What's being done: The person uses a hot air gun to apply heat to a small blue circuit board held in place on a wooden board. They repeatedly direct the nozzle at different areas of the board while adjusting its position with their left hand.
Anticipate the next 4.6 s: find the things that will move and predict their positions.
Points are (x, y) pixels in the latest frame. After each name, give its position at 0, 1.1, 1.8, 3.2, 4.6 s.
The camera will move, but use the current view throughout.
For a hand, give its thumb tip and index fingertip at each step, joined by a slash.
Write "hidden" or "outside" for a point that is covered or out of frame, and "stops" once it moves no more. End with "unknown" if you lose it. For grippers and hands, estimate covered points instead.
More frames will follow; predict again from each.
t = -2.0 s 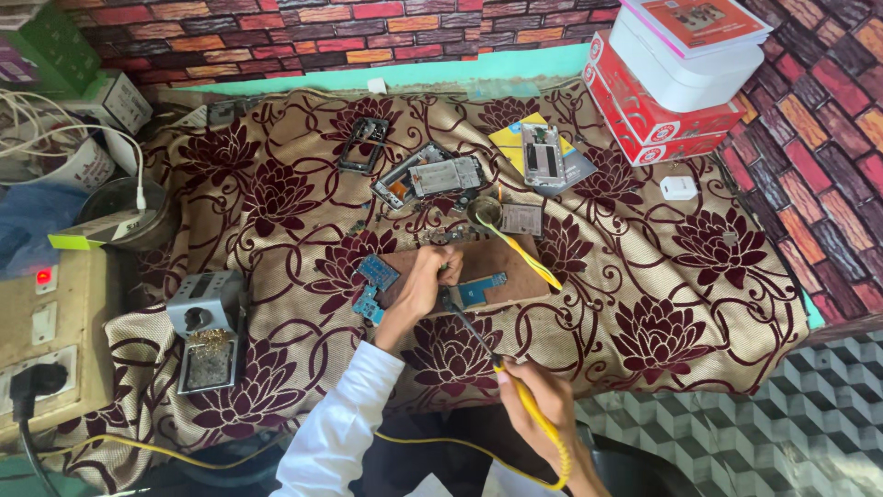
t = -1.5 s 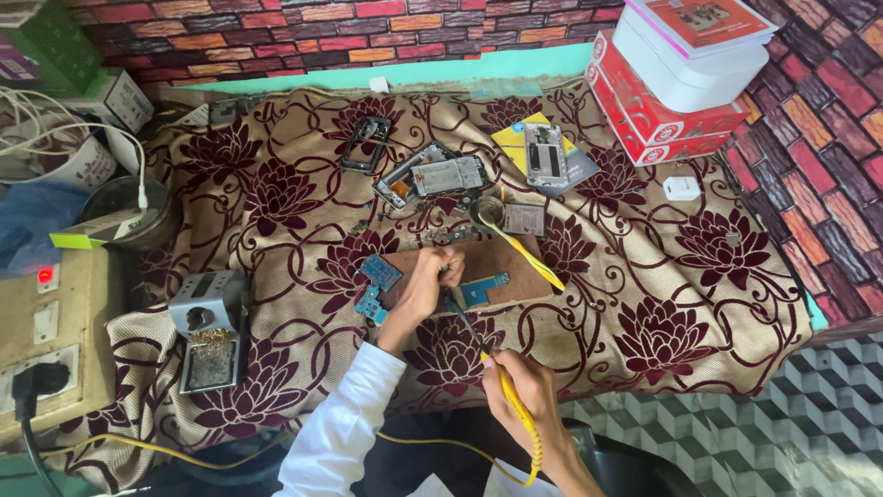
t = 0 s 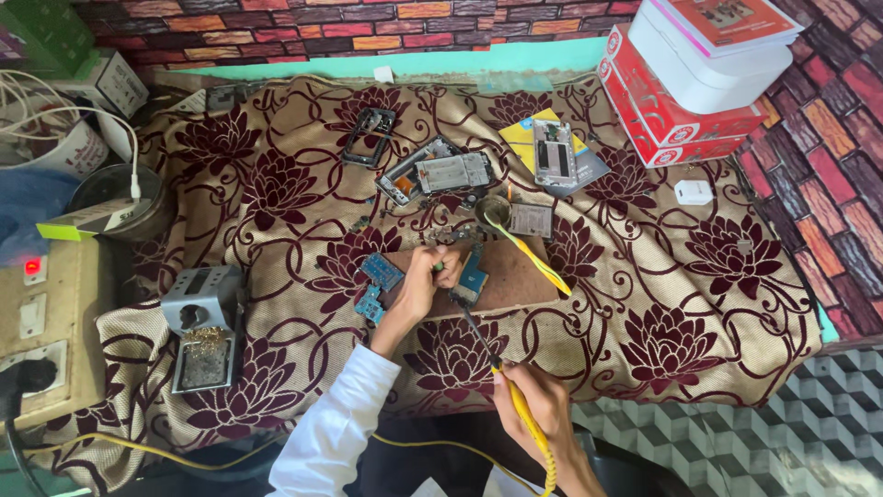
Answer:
yellow soldering iron: (508, 385) (535, 352) (535, 352) (524, 336) (532, 322)
right hand: (500, 375)/(502, 369) (521, 343)/(526, 357) (520, 344)/(524, 347) (505, 336)/(517, 337) (513, 311)/(528, 325)

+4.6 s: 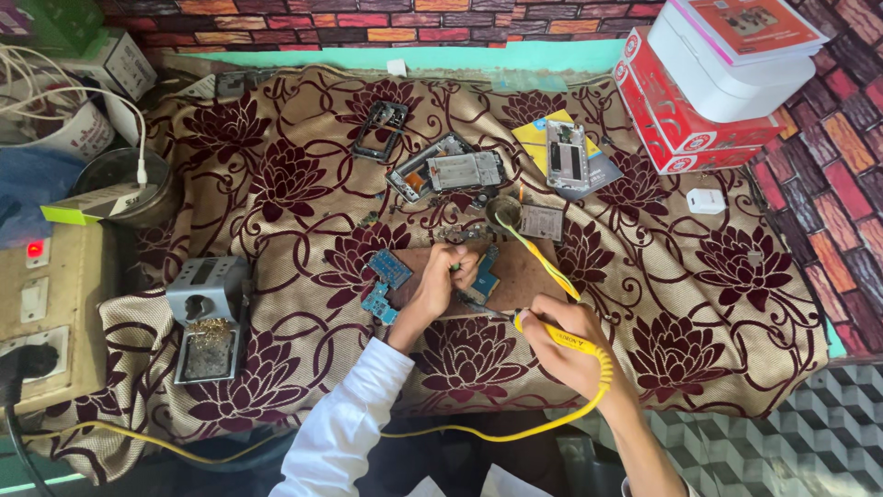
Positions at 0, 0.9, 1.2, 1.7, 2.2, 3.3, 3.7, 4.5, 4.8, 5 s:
right hand: (525, 318)/(540, 333) (515, 325)/(530, 332) (513, 332)/(528, 337) (533, 309)/(549, 328) (534, 359)/(539, 346) (526, 345)/(533, 348) (528, 333)/(542, 345) (525, 334)/(539, 343) (523, 341)/(540, 346) (530, 339)/(543, 347)

